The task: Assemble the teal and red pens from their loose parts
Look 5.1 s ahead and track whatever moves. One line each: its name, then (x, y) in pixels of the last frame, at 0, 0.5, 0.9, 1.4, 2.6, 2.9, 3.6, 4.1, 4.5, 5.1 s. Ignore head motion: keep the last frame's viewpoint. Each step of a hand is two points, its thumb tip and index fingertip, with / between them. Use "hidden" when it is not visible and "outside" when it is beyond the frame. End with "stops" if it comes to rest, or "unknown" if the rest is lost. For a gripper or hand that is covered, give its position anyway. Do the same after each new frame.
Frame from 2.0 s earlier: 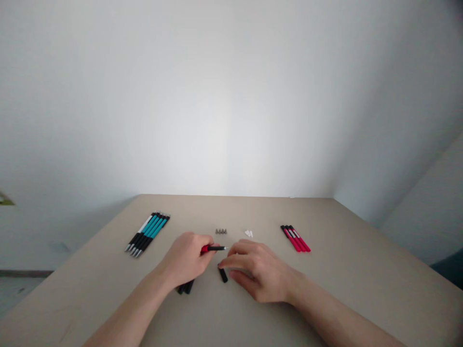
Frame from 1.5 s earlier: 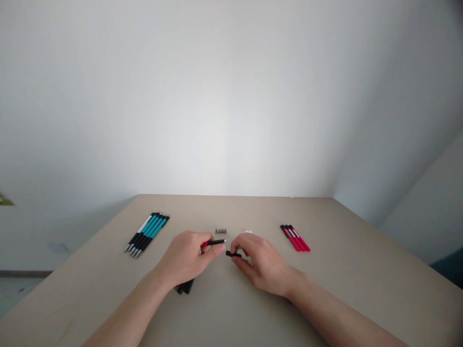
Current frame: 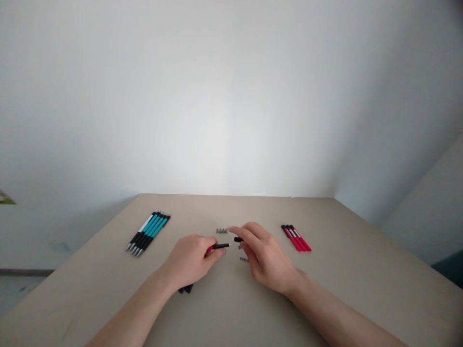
red pen: (211, 248) (211, 247) (213, 247) (219, 244) (219, 247) (221, 247) (220, 249) (218, 253) (214, 248) (204, 232)
black rubber pen grip: (239, 239) (240, 239) (238, 241) (236, 242) (233, 245) (233, 247) (231, 249) (229, 253) (227, 247) (212, 224)
left hand: (223, 248)/(213, 260) (223, 248)/(214, 259) (225, 248)/(215, 259) (223, 244)/(221, 255) (222, 249)/(231, 248) (222, 249)/(230, 247) (223, 250)/(231, 248) (230, 263)/(230, 255) (225, 249)/(220, 258) (211, 235)/(207, 238)
right hand: (247, 246)/(229, 232) (240, 242)/(240, 240) (239, 243)/(240, 243) (240, 246)/(237, 243) (239, 249)/(236, 251) (238, 248)/(239, 255) (237, 248)/(245, 263) (236, 250)/(250, 266) (248, 242)/(249, 247) (250, 245)/(244, 245)

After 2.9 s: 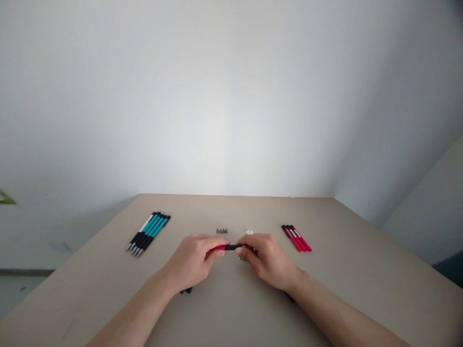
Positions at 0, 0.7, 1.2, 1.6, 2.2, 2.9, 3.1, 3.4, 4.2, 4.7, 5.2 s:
red pen: (221, 248) (220, 249) (219, 253) (214, 249) (204, 232) (208, 240) (206, 241) (210, 248) (215, 250) (215, 251) (213, 247)
black rubber pen grip: (233, 248) (231, 249) (229, 253) (227, 247) (213, 224) (218, 235) (217, 237) (221, 248) (226, 244) (227, 246) (224, 245)
silver pen tip cone: (218, 230) (218, 230) (218, 230) (218, 230) (218, 230) hidden hidden hidden (231, 259) (235, 258) (237, 243)
left hand: (222, 249)/(230, 248) (223, 250)/(231, 249) (231, 263)/(230, 255) (225, 250)/(220, 259) (211, 235)/(207, 239) (215, 244)/(222, 240) (213, 240)/(216, 249) (216, 248)/(220, 256) (231, 261)/(236, 234) (230, 257)/(232, 258) (225, 249)/(214, 263)
right hand: (238, 249)/(239, 256) (237, 248)/(245, 263) (236, 250)/(250, 267) (248, 243)/(249, 247) (250, 245)/(244, 246) (248, 247)/(242, 248) (248, 247)/(242, 248) (247, 249)/(242, 251) (235, 262)/(226, 255) (233, 261)/(235, 258) (237, 245)/(241, 246)

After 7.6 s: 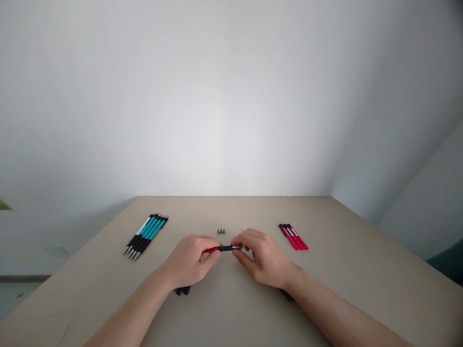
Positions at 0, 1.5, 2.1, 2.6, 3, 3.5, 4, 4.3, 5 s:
red pen: (214, 250) (222, 240) (221, 234) (222, 235) (222, 237) (222, 236) stops
black rubber pen grip: (226, 249) (233, 239) (234, 234) (237, 235) (236, 236) (237, 236) stops
silver pen tip cone: (236, 248) hidden hidden hidden hidden hidden hidden hidden (251, 237)
left hand: (219, 252)/(210, 263) (217, 239)/(208, 255) (215, 235)/(214, 231) (214, 233)/(213, 240) (210, 228)/(200, 252) (213, 233)/(210, 244) (212, 234)/(211, 237) (215, 234)/(213, 239) (216, 235)/(215, 238)
right hand: (237, 252)/(232, 249) (242, 238)/(242, 244) (245, 234)/(245, 240) (247, 230)/(250, 243) (247, 232)/(250, 246) (247, 233)/(259, 250) (247, 232)/(258, 251) (240, 241)/(241, 244) (241, 240)/(244, 244)

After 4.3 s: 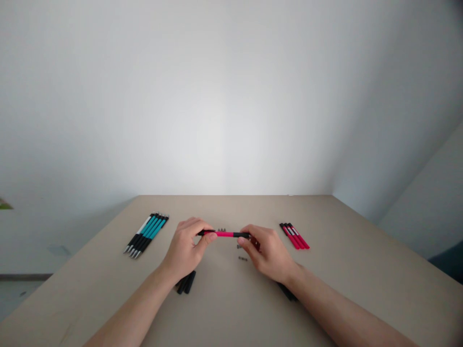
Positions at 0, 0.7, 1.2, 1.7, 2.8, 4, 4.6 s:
red pen: (225, 234) (226, 233) (230, 238) (229, 238) (225, 243) (222, 247) (222, 249)
black rubber pen grip: (241, 235) (241, 233) (245, 230) (243, 232) (235, 264) (223, 269) (223, 271)
silver pen tip cone: hidden (252, 234) (254, 224) (253, 228) hidden (225, 281) (225, 284)
left hand: (215, 232)/(213, 237) (217, 233)/(215, 236) (224, 247)/(218, 256) (220, 243)/(214, 257) (220, 230)/(218, 215) (223, 238)/(219, 215) (222, 238)/(220, 218)
right hand: (240, 238)/(242, 242) (242, 237)/(245, 242) (244, 234)/(243, 239) (242, 237)/(240, 239) (241, 265)/(220, 263) (231, 278)/(216, 261) (232, 277)/(216, 264)

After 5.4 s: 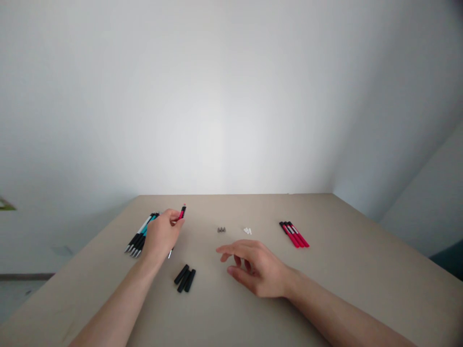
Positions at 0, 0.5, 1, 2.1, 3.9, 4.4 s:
red pen: (178, 222) (173, 226) (167, 225) stops
bunch of teal and white pens: (140, 236) (140, 236) (140, 236) (157, 221) (149, 221) (150, 220)
left hand: (181, 219)/(181, 217) (171, 229)/(171, 232) (167, 226)/(168, 229) (163, 227)/(159, 215) (163, 231)/(162, 221) (163, 231)/(161, 220)
right hand: (233, 272)/(217, 253) (234, 273)/(218, 257) (233, 273)/(218, 263) (234, 274)/(220, 267) (233, 272)/(221, 268) (237, 253)/(228, 250)

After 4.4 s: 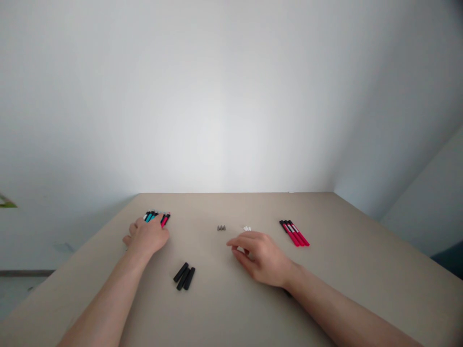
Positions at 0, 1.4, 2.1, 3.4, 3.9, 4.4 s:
red pen: (163, 224) (157, 233) stops
bunch of teal and white pens: (150, 218) (144, 231) stops
red pen barrel: (289, 233) (270, 228) (227, 245) (223, 247) (219, 245) (216, 241)
white ink refill: hidden (299, 281) hidden (295, 279) (288, 270) (286, 267)
left hand: (163, 229)/(161, 218) (208, 235)/(218, 233) (221, 245)/(225, 247) (213, 242)/(217, 244) (211, 241)/(220, 244) (208, 240)/(212, 243)
right hand: (238, 252)/(228, 248) (277, 229)/(269, 223) (238, 239)/(234, 233) (282, 253)/(280, 258) (275, 248)/(272, 254) (278, 251)/(276, 256)

